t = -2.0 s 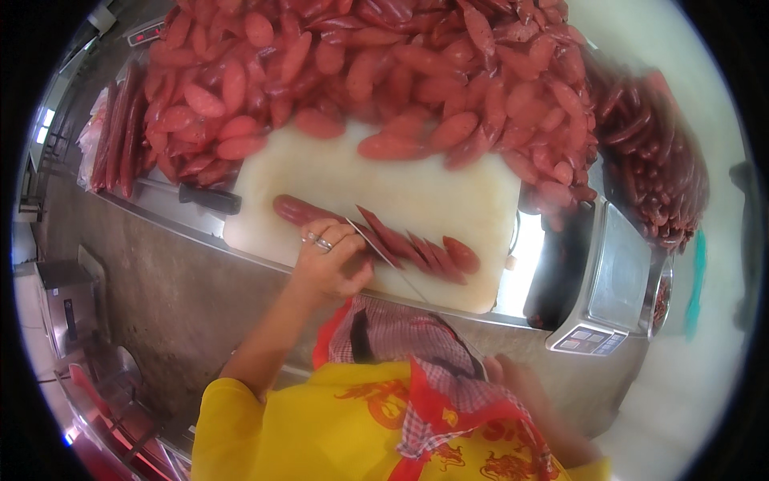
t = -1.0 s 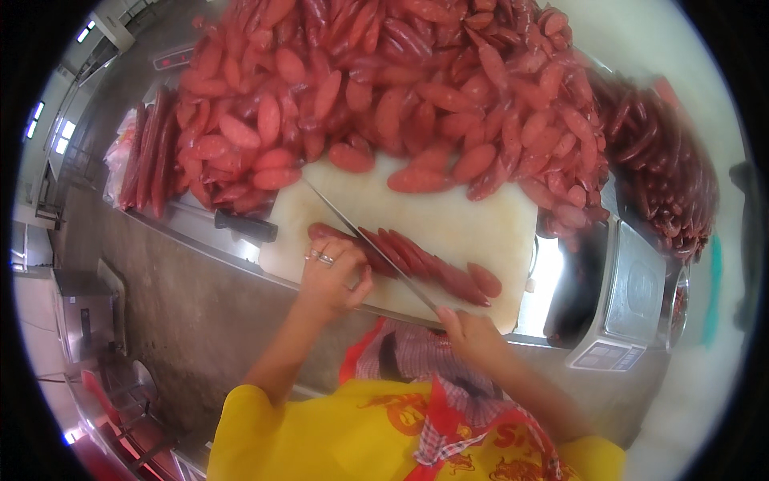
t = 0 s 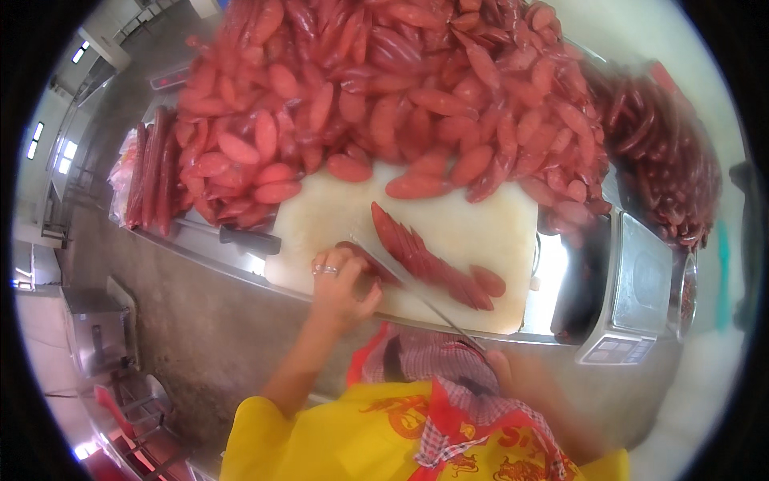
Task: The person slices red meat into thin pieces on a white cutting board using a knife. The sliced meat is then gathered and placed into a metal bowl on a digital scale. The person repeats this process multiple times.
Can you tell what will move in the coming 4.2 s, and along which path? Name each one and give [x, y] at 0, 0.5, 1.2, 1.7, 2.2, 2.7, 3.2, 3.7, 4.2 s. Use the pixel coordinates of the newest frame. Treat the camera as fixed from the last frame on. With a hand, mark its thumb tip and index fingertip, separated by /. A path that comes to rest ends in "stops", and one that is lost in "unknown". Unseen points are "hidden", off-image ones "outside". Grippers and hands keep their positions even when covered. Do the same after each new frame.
long knife with wooden handle: [430, 307] [381, 269] [393, 285] [473, 293] [508, 327] [591, 157] [670, 239] [687, 289] [683, 340]
red sausage: [406, 257] [407, 253] [408, 254] [406, 242] [471, 260] [575, 42] hidden hidden hidden
left hand: [373, 280]/[367, 264] [366, 277]/[364, 266] [361, 273]/[359, 260] [360, 222]/[350, 209] [474, 250]/[439, 217] [550, 60]/[549, 20] [535, 43]/[525, 11] [603, 73]/[594, 65] [609, 89]/[606, 88]
right hand: [488, 352]/[495, 360] [422, 315]/[435, 322] [444, 338]/[454, 339] [528, 339]/[515, 373] [526, 323]/[513, 364] [608, 177]/[582, 225] [671, 286]/[637, 306] [677, 335]/[649, 340] [667, 369]/[644, 365]

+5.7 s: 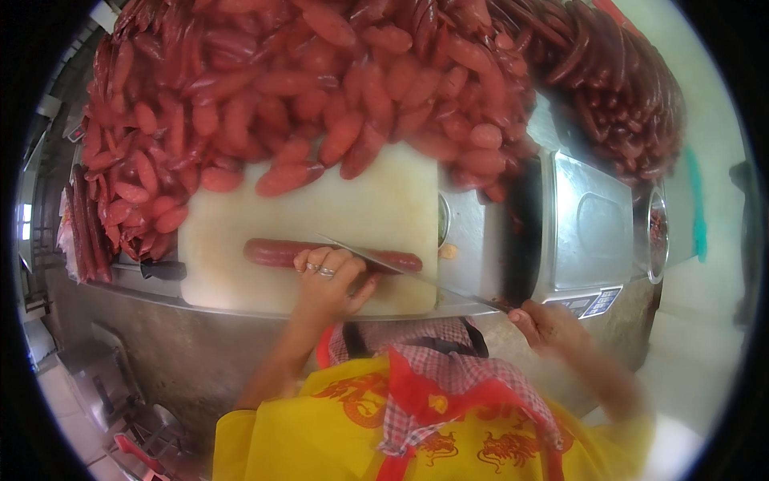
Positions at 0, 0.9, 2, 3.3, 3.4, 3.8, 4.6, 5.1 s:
long knife with wooden handle: [427, 280] [357, 253] [387, 282] [345, 269] [308, 253] [365, 291] [296, 257] [330, 277]
red sausage: [333, 255] [329, 253] [329, 250] [327, 247] [327, 245] [329, 242] [322, 238] [320, 237]
left hand: [370, 276]/[361, 270] [368, 278]/[360, 271] [339, 276]/[328, 267] [314, 274]/[305, 266] [311, 275]/[304, 267] [302, 275]/[294, 263] [287, 272]/[278, 262] [278, 266]/[266, 257]
right hand: [509, 313]/[523, 321] [424, 286]/[443, 292] [462, 322]/[481, 328] [406, 311]/[414, 303] [370, 290]/[370, 275] [439, 336]/[454, 331] [356, 293]/[372, 290] [397, 314]/[422, 317]

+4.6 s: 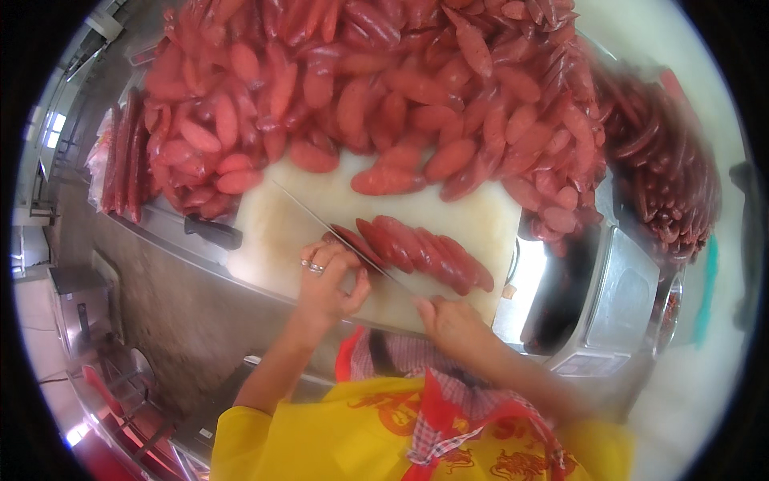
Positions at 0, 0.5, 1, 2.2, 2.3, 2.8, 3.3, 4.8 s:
long knife with wooden handle: [367, 260] [396, 288] [402, 281] [483, 281] [498, 237] [557, 166] [594, 209] [664, 341]
red sausage: [406, 250] [405, 249] [407, 245] [424, 187] [444, 96] outside hidden hidden
left hand: [357, 273]/[354, 261] [348, 265]/[343, 253] [345, 254]/[339, 246] [451, 188]/[411, 140] [459, 117]/[415, 57] [509, 1]/outside outside [615, 92]/[603, 87]
right hand: [422, 310]/[432, 310] [456, 339]/[470, 345] [449, 315]/[463, 327] [510, 288]/[491, 327] [525, 250]/[498, 296] [572, 219]/[525, 252] [581, 282]/[538, 299] [644, 371]/[623, 360]

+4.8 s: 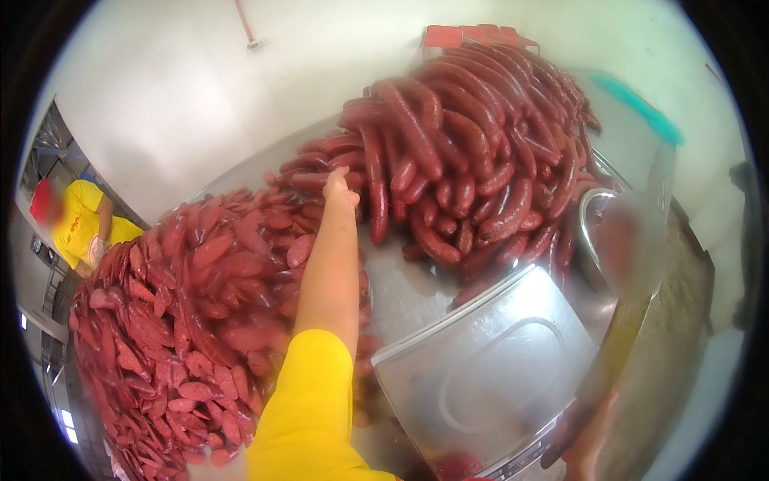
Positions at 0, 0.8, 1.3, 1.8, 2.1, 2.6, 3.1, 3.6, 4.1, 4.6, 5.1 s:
long knife with wooden handle: [627, 319] [641, 428] [638, 471] [702, 415] [708, 405] [706, 398] [687, 390] [549, 449] [309, 480] [307, 480] outside
red sausage: [330, 180] [418, 320] [505, 396] [505, 396] [505, 396] [501, 396] [470, 409] outside outside outside outside
left hand: [343, 162]/[340, 166] [423, 311]/[429, 304] [513, 381]/[496, 337] [616, 464]/[601, 440] [663, 438]/[653, 417] [562, 368]/[541, 339] [533, 397]/[492, 379] outside outside outside outside
right hand: [620, 389]/[577, 408] outside outside unknown

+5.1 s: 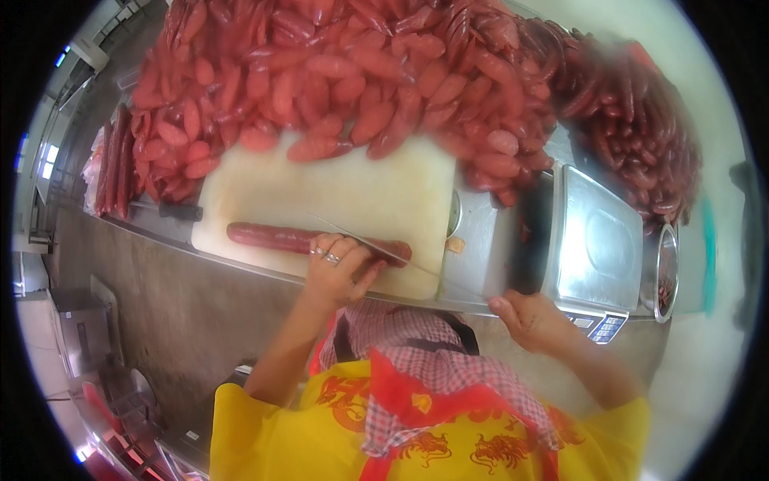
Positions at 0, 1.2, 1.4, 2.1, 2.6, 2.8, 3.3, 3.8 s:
long knife with wooden handle: [427, 271] [410, 283] [405, 274] [369, 263] [393, 282] [342, 255] [360, 276] [337, 269]
red sausage: [318, 242] [313, 244] [313, 239] [306, 240] [302, 240] [303, 239] [306, 237] [309, 234]
left hand: [376, 262]/[367, 255] [356, 268]/[349, 260] [356, 263]/[348, 256] [341, 266]/[334, 257] [315, 260]/[307, 249] [316, 258]/[308, 250] [299, 256]/[290, 248] [283, 254]/[276, 243]
right hand: [488, 300]/[504, 314] [479, 326]/[485, 331] [463, 315]/[470, 321] [418, 303]/[428, 299] [476, 329]/[487, 335] [389, 294]/[401, 289] [437, 327]/[459, 331] [409, 327]/[429, 324]

